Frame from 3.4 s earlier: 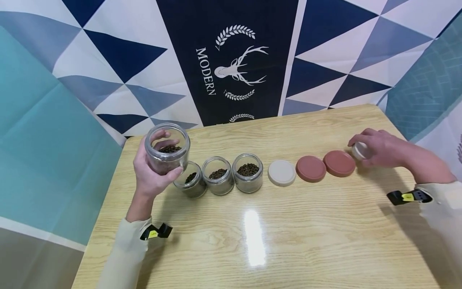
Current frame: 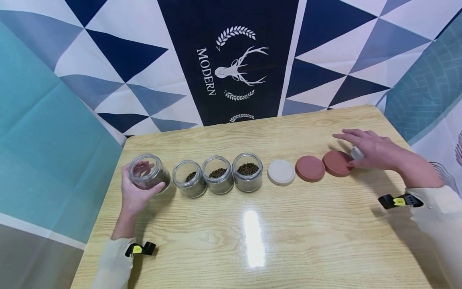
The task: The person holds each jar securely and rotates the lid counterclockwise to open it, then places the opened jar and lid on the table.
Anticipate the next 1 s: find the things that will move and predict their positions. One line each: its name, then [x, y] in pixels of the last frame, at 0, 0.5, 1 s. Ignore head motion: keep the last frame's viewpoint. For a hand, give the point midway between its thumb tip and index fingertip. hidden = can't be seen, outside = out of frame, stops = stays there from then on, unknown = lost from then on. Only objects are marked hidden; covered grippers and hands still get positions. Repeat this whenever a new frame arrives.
clear glass jar with coffee beans: [150, 173] [156, 176] [161, 178]
left hand: [159, 172] [168, 175] [172, 179]

